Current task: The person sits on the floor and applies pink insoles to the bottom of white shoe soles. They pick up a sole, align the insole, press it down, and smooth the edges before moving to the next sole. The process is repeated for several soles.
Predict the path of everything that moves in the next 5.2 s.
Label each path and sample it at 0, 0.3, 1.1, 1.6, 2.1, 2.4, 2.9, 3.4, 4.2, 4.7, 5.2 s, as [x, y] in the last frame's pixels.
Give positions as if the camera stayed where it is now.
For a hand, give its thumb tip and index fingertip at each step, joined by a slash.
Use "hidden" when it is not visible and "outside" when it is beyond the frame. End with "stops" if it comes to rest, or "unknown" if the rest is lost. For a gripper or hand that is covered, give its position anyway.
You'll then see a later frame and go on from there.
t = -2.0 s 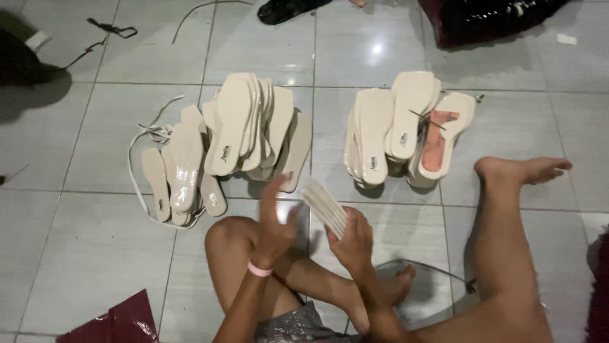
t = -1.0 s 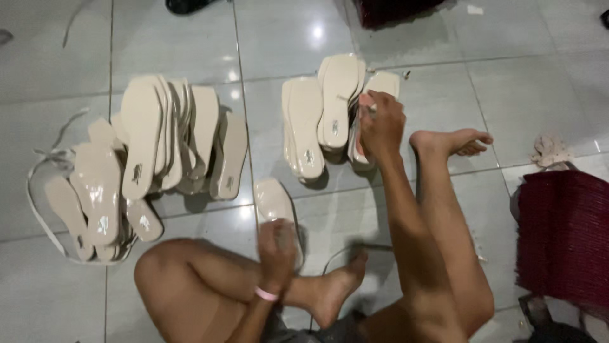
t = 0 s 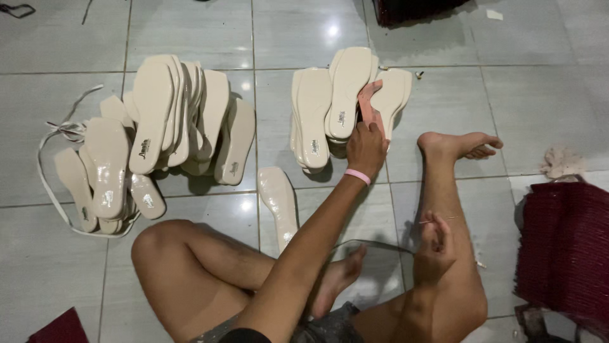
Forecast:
pink insole-shaped template: [369, 110] [381, 115] [273, 237] [269, 238] [271, 240] [272, 238] [272, 237] [270, 232] [270, 224] [269, 234] [255, 226]
thin marking pen: [436, 220] [438, 246] hidden hidden hidden hidden hidden hidden [276, 228] [291, 229] [307, 230]
glossy white shoe sole: [281, 208] [281, 208] [265, 223] [279, 220] [279, 220] [279, 220] [279, 220] [279, 220] [279, 220] [279, 220] [271, 218]
left hand: [387, 141]/[373, 133] [368, 143]/[362, 127] [268, 242]/[255, 223] [265, 263]/[266, 229] [272, 279]/[274, 247] [272, 279]/[276, 246] [273, 278]/[279, 245] [277, 275]/[278, 244] [280, 266]/[280, 247] [279, 264]/[281, 249] [268, 249]/[254, 232]
right hand: [429, 224]/[432, 214] [405, 220]/[416, 210] [286, 259]/[293, 224] [288, 264]/[296, 227] [285, 266]/[292, 228] [285, 268]/[294, 228] [285, 268]/[294, 230] [313, 228]/[307, 229] [280, 234]/[274, 232] [267, 214]/[265, 209] [324, 229]/[320, 226]

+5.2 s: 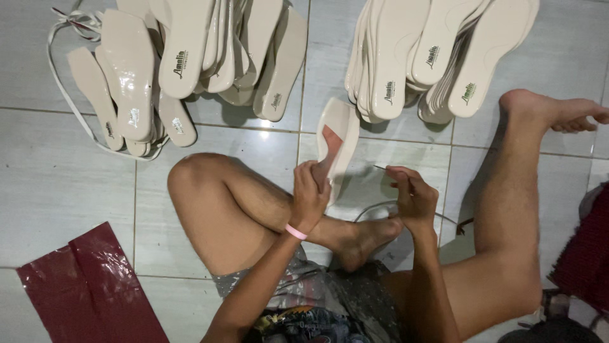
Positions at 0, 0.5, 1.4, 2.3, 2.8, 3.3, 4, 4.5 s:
pink insole-shaped template: [328, 157] [319, 150] [341, 171] [342, 171] [342, 169] [341, 156] [340, 162] [334, 155]
thin marking pen: [383, 169] [390, 172] hidden hidden hidden [342, 164] [359, 164] [372, 164]
glossy white shoe sole: [332, 148] [282, 129] [288, 133] stops
glossy white shoe sole: [349, 148] [349, 148] [349, 148] [349, 148] [349, 148] [349, 148] [349, 148] [335, 143]
left hand: [326, 180]/[314, 161] [307, 166]/[306, 165] [329, 213]/[338, 177] [336, 203]/[344, 178] [329, 206]/[341, 179] [329, 196]/[338, 178] [329, 198]/[338, 181] [328, 181]/[319, 162]
right hand: [398, 170]/[392, 166] [401, 170]/[389, 172] [341, 203]/[353, 166] [341, 202]/[352, 166] [361, 177]/[364, 164] [350, 166]/[341, 165] [340, 147]/[342, 142] [388, 170]/[382, 163]

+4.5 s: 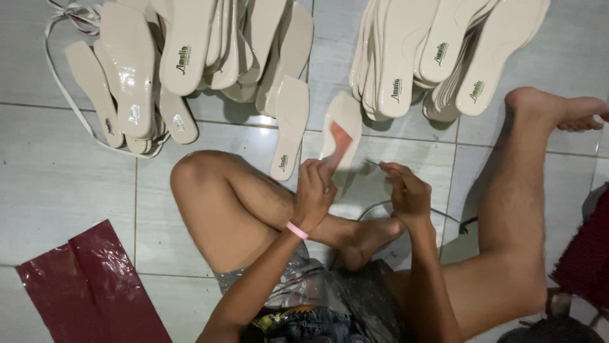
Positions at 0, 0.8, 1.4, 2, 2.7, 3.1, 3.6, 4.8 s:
pink insole-shaped template: [336, 152] [344, 169] [345, 169] [346, 169] [346, 170] [347, 158] [345, 166] [308, 142]
thin marking pen: [374, 163] hidden hidden hidden hidden [348, 166] hidden [392, 172]
glossy white shoe sole: [338, 141] [308, 146] stops
glossy white shoe sole: hidden [343, 151] [343, 151] [343, 151] [343, 151] [343, 151] [343, 151] [308, 129]
left hand: [329, 179]/[320, 160] [341, 207]/[338, 168] [329, 209]/[342, 178] [330, 209]/[343, 179] [330, 204]/[344, 179] [328, 198]/[335, 186] [327, 197]/[337, 185] [300, 164]/[294, 153]
right hand: [391, 169]/[385, 162] [354, 198]/[359, 171] [343, 206]/[354, 168] [342, 208]/[354, 169] [364, 180]/[369, 166] [358, 166]/[349, 163] [356, 160]/[349, 156] [400, 169]/[392, 170]

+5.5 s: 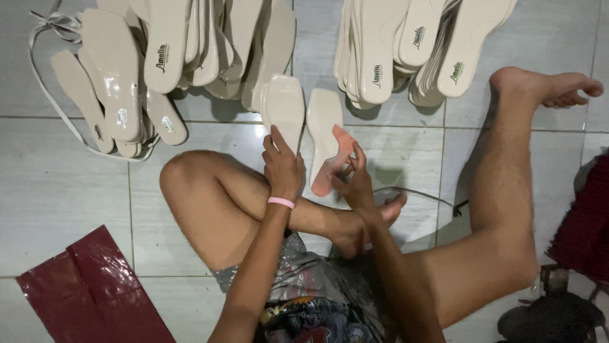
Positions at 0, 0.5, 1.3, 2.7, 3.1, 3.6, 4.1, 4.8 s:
pink insole-shaped template: [336, 161] [326, 164] [337, 158] [338, 153] [338, 146] [337, 150] [288, 132] [334, 146]
thin marking pen: hidden hidden hidden hidden [335, 155] [350, 154] [366, 152] hidden
glossy white shoe sole: [324, 141] [324, 141] [324, 141] [324, 141] [324, 141] [324, 141] [296, 116] [289, 129]
glossy white shoe sole: hidden hidden hidden hidden hidden hidden [327, 140] [340, 145]
left hand: [300, 157]/[273, 126] [317, 162]/[309, 142] [324, 199]/[335, 162] [326, 190]/[330, 172] [324, 187]/[331, 170] [338, 189]/[331, 165] [296, 159]/[281, 139] [321, 159]/[321, 150]
right hand: [332, 178]/[357, 145] [331, 181]/[346, 148] [341, 183]/[349, 151] [358, 153]/[351, 151] [343, 155]/[338, 152] [350, 136]/[341, 129] [384, 154]/[378, 151] [332, 188]/[344, 165]

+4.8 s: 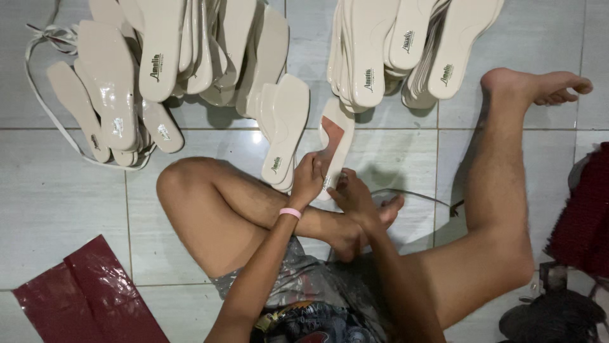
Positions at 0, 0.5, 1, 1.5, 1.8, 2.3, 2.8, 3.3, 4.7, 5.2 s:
pink insole-shaped template: [330, 147] [329, 166] [334, 165] [335, 164] [337, 165] [338, 163] [338, 164] [338, 165] [336, 158] [325, 152]
left hand: [318, 159]/[318, 150] [327, 193]/[320, 164] [324, 204]/[333, 171] [321, 205]/[335, 172] [323, 204]/[336, 172] [322, 201]/[335, 171] [322, 199]/[335, 173] [324, 204]/[335, 173] [331, 192]/[332, 181] [319, 179]/[312, 162]
right hand: [329, 188]/[341, 165] [340, 185]/[350, 161] [340, 192]/[346, 157] [339, 196]/[345, 158] [339, 198]/[346, 157] [338, 198]/[349, 158] [336, 199]/[349, 159] [336, 200]/[348, 160] [342, 147]/[337, 141] [389, 166]/[381, 162]

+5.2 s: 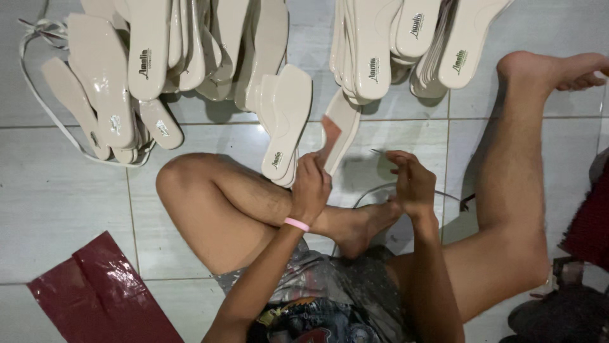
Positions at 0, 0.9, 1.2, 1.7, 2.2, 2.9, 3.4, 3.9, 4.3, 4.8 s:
pink insole-shaped template: [329, 141] [340, 141] [345, 149] [343, 154] [343, 151] [344, 152] [344, 152] [343, 154] [341, 148] [341, 139]
thin marking pen: [380, 152] hidden hidden hidden hidden hidden hidden hidden hidden [339, 149]
glossy white shoe sole: [335, 133] [291, 121] stops
left hand: [324, 170]/[316, 153] [328, 190]/[332, 150] [328, 196]/[337, 156] [325, 192]/[337, 158] [325, 190]/[337, 161] [327, 190]/[338, 161] [328, 190]/[340, 163] [329, 191]/[340, 163] [329, 180]/[335, 164] [328, 181]/[333, 163]
right hand: [397, 155]/[390, 151] [351, 177]/[362, 147] [346, 181]/[357, 142] [341, 188]/[355, 143] [340, 189]/[355, 144] [339, 192]/[356, 145] [339, 192]/[356, 145] [338, 193]/[355, 145] [372, 145]/[368, 139] [353, 152]/[341, 145]

